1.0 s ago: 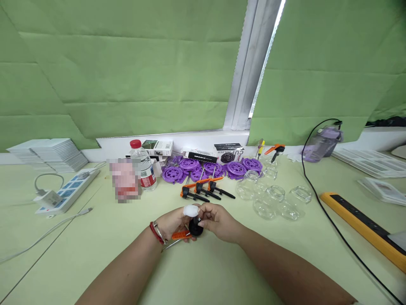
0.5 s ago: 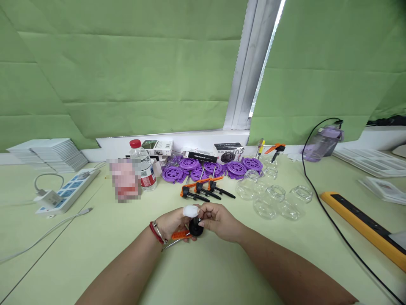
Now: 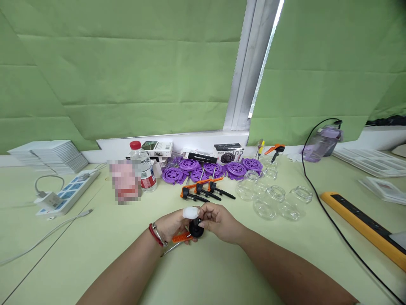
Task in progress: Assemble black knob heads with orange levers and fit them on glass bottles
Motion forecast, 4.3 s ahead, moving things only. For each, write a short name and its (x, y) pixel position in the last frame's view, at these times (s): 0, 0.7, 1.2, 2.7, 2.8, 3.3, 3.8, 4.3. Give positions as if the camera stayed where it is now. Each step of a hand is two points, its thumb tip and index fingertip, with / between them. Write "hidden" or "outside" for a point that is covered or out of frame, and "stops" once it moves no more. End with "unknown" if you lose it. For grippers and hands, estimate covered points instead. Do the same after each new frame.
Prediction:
black pump head with orange lever: (195, 227) (201, 199) (184, 228) (165, 228) (165, 227) (156, 219) stops
black pump head with orange lever: (188, 194) (188, 194) (188, 194) (191, 237) (191, 237) (190, 237) (187, 233) (193, 236)
black pump head with orange lever: (202, 189) (202, 189) (202, 189) (200, 225) (199, 225) (197, 226) (191, 223) (196, 220)
black pump head with orange lever: (214, 187) (214, 187) (214, 187) (212, 214) (211, 214) (210, 217) (208, 214) (211, 211)
left hand: (200, 213)/(204, 223) (209, 228)/(198, 186) (190, 234)/(190, 222) (176, 238)/(179, 207) (178, 236)/(180, 208) (188, 248)/(199, 213) (185, 245)/(195, 210) (192, 219)/(192, 197)
right hand: (198, 226)/(201, 219) (203, 220)/(208, 224) (197, 233)/(198, 230) (212, 243)/(203, 214) unknown

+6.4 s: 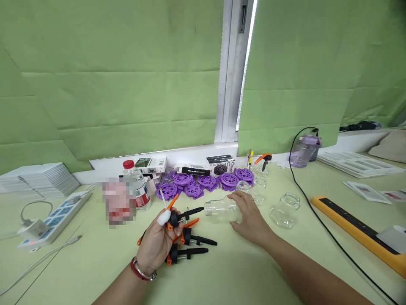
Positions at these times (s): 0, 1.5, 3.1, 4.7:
black pump head with orange lever: (176, 219) (186, 232) hidden (185, 240)
clear glass bottle: (225, 210) (216, 233) (218, 241) (211, 236)
left hand: (172, 212)/(175, 210) (184, 219)/(188, 221) unknown
right hand: (237, 219)/(228, 198) (227, 249)/(216, 216) (226, 258)/(217, 229) (226, 227)/(214, 223)

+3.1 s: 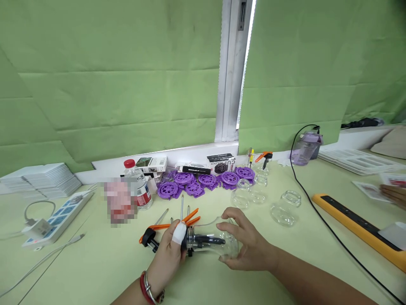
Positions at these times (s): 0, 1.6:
clear glass bottle: (219, 239) (212, 234)
right hand: (227, 255)/(218, 227) (227, 225)/(215, 222)

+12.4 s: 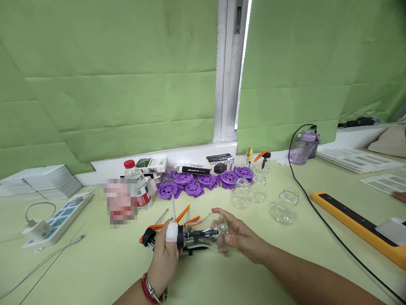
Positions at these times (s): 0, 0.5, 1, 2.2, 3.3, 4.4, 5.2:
black pump head with orange lever: hidden hidden (192, 235) (182, 238) (183, 229) (194, 232) (196, 234)
black pump head with orange lever: (181, 237) (196, 229) (210, 188) (210, 183) stops
clear glass bottle: (210, 233) (215, 229) (212, 202) stops
clear glass bottle: (240, 194) (240, 194) (240, 194) (240, 193) (238, 206) (227, 231) (227, 233)
left hand: (180, 229)/(181, 226) (190, 223)/(192, 227) (183, 243)/(197, 223) (178, 248)/(185, 237) (180, 238)/(187, 224) (200, 247)/(201, 220) (204, 247)/(202, 224)
right hand: (227, 238)/(214, 211) (217, 244)/(210, 212) (211, 213)/(212, 194) (234, 203)/(247, 186) (241, 220)/(238, 195) (239, 250)/(225, 215) (238, 256)/(223, 216)

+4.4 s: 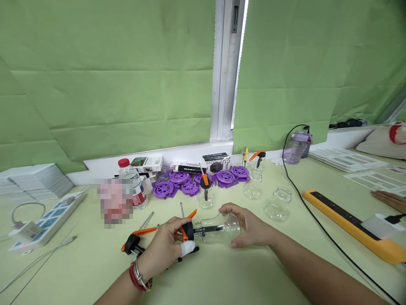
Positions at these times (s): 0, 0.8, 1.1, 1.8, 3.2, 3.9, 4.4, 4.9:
black pump head with orange lever: (190, 231) (191, 233) (191, 235) (190, 236) (190, 240) (188, 237) (185, 231) (187, 236)
clear glass bottle: (221, 230) (221, 231) (221, 232) (223, 233) (218, 234) (216, 231) (214, 225) (216, 232)
left hand: (195, 246)/(197, 219) (199, 245)/(198, 222) (195, 233)/(197, 228) (200, 252)/(198, 225) (204, 254)/(200, 231) (200, 250)/(197, 228) (198, 243)/(193, 223) (199, 249)/(196, 227)
right hand: (233, 248)/(220, 213) (232, 253)/(218, 215) (231, 253)/(218, 215) (233, 259)/(219, 216) (230, 238)/(218, 218) (234, 224)/(220, 211) (233, 223)/(221, 200) (232, 221)/(222, 217)

